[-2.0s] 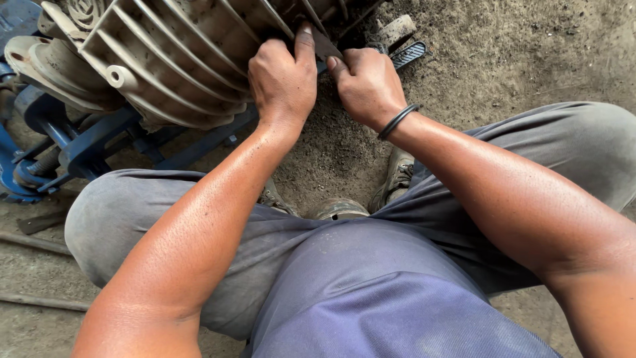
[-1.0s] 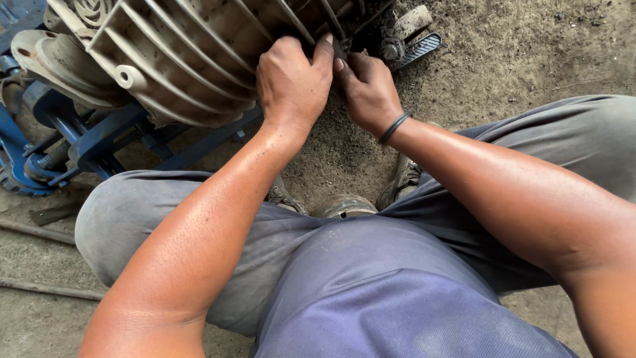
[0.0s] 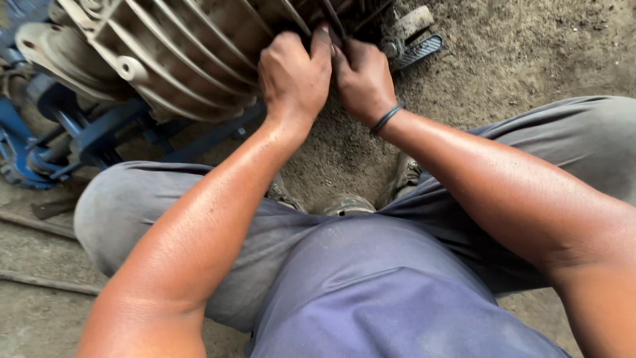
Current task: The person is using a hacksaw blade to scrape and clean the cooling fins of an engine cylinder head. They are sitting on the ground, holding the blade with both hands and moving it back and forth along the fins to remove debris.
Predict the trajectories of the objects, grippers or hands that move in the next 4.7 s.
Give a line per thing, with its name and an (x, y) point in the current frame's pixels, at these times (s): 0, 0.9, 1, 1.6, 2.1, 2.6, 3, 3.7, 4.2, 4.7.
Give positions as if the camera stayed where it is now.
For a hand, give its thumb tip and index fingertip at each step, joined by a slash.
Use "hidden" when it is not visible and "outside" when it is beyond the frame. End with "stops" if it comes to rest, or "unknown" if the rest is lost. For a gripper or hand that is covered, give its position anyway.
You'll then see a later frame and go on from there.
yellow hacksaw blade: (336, 42) (355, 87) (354, 86) (356, 90) (355, 86) (357, 84) (334, 42) (361, 94) stops
left hand: (325, 20)/(310, 58) (319, 10)/(310, 56) (319, 10)/(310, 55) (323, 15)/(308, 57) (319, 7)/(311, 54) (318, 12)/(313, 62) (318, 20)/(314, 59) (322, 18)/(311, 56) (324, 16)/(316, 59) (327, 17)/(315, 58)
right hand: (331, 40)/(336, 59) (326, 33)/(329, 57) (327, 32)/(329, 59) (328, 38)/(330, 60) (324, 28)/(327, 52) (325, 26)/(325, 54) (333, 41)/(338, 64) (331, 44)/(335, 67) (330, 34)/(334, 58) (328, 33)/(333, 55)

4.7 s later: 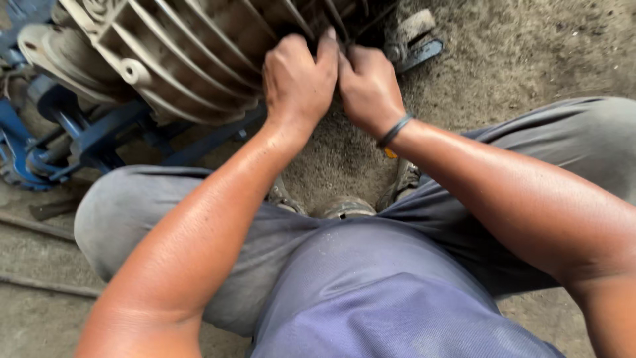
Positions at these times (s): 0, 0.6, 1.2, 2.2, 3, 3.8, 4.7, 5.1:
yellow hacksaw blade: (364, 98) (362, 95) (357, 89) (361, 97) (361, 99) (366, 111) (371, 120) (366, 112)
left hand: (330, 25)/(317, 64) (328, 23)/(315, 67) (324, 21)/(318, 64) (327, 19)/(317, 63) (328, 18)/(319, 65) (324, 13)/(322, 66) (328, 22)/(319, 72) (326, 14)/(322, 64)
right hand: (330, 40)/(334, 61) (332, 42)/(341, 66) (329, 38)/(335, 66) (330, 38)/(331, 71) (329, 36)/(331, 70) (326, 48)/(325, 72) (332, 55)/(331, 80) (326, 48)/(325, 69)

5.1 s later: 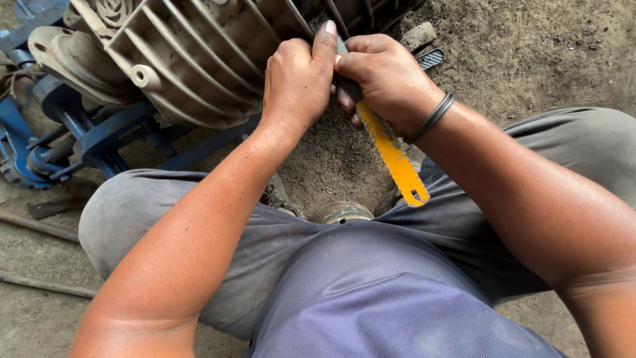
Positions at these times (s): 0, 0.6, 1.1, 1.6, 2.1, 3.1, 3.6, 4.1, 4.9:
yellow hacksaw blade: (370, 119) (364, 123) (372, 123) (370, 126) (354, 120) (367, 132) (360, 131) (366, 127) (362, 132)
left hand: (331, 23)/(327, 72) (323, 22)/(323, 78) (329, 29)/(327, 78) (330, 31)/(320, 75) (323, 23)/(320, 78) (329, 32)/(319, 79) (326, 29)/(324, 77) (328, 35)/(316, 84) (325, 29)/(322, 76)
right hand: (331, 57)/(329, 78) (321, 56)/(323, 76) (330, 62)/(330, 78) (329, 64)/(328, 83) (318, 51)/(318, 74) (325, 66)/(328, 89) (323, 62)/(325, 85) (327, 63)/(326, 85) (321, 62)/(320, 84)

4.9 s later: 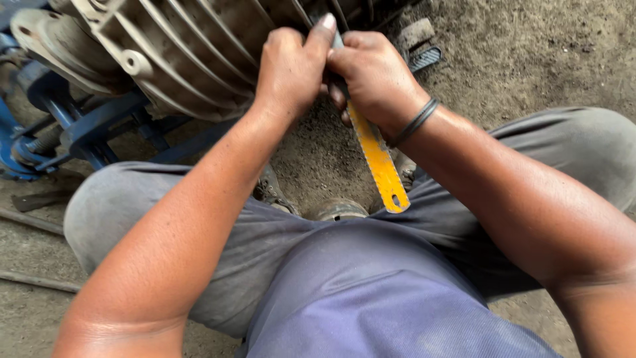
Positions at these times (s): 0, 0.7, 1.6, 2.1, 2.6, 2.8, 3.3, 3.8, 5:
yellow hacksaw blade: (362, 121) (367, 114) (365, 110) (364, 111) (366, 115) (365, 113) (364, 113) (363, 118) (347, 118)
left hand: (328, 15)/(323, 65) (326, 14)/(323, 62) (327, 10)/(318, 62) (327, 11)/(317, 59) (329, 18)/(320, 68) (328, 17)/(322, 71) (330, 14)/(318, 65) (329, 16)/(321, 64) (347, 40)/(328, 67)
right hand: (323, 48)/(322, 70) (326, 49)/(327, 70) (325, 45)/(327, 64) (324, 47)/(326, 65) (327, 51)/(329, 72) (326, 49)/(326, 69) (325, 50)/(327, 72) (327, 52)/(327, 74) (329, 71)/(333, 79)

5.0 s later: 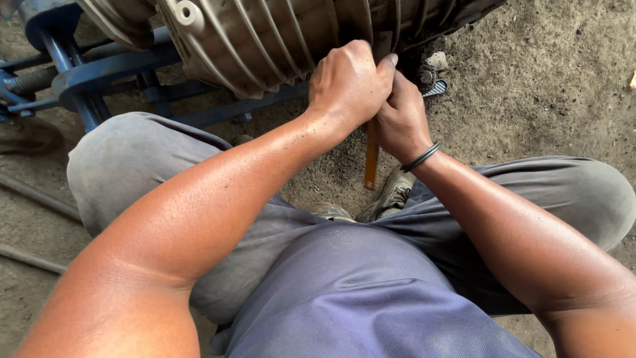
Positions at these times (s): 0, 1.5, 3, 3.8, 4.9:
yellow hacksaw blade: (375, 129) (401, 140) (400, 142) (425, 141) (407, 159)
left hand: (394, 58)/(367, 78) (379, 50)/(388, 74) (375, 57)/(386, 82) (407, 81)/(397, 73) (390, 97)/(395, 95)
right hand: (369, 82)/(368, 90) (388, 64)/(380, 76) (384, 67)/(378, 81) (391, 69)/(385, 81) (382, 84)/(374, 92)

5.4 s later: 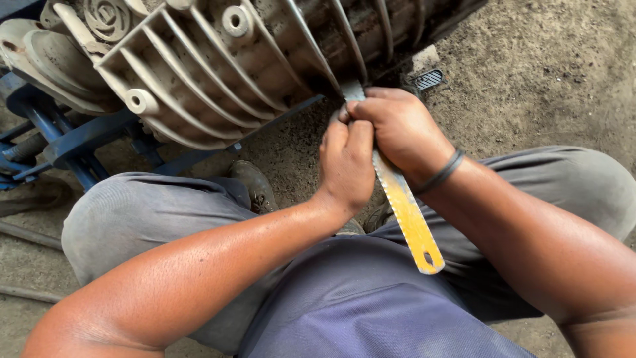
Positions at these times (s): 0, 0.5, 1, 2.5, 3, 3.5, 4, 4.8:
yellow hacksaw blade: (390, 176) (388, 182) (385, 172) (383, 163) (381, 169) (368, 154) (381, 119) (380, 107)
left hand: (361, 117)/(370, 113) (361, 125)/(369, 125) (358, 127)/(365, 128) (352, 90)/(360, 110) (353, 89)/(362, 111) (354, 97)/(352, 113) (369, 129)/(338, 144) (345, 117)/(331, 117)
right hand: (353, 103)/(346, 112) (356, 109)/(349, 114) (360, 117)/(354, 124) (352, 102)/(347, 120) (351, 103)/(346, 112) (356, 110)/(355, 108) (401, 131)/(399, 131) (403, 121)/(397, 121)

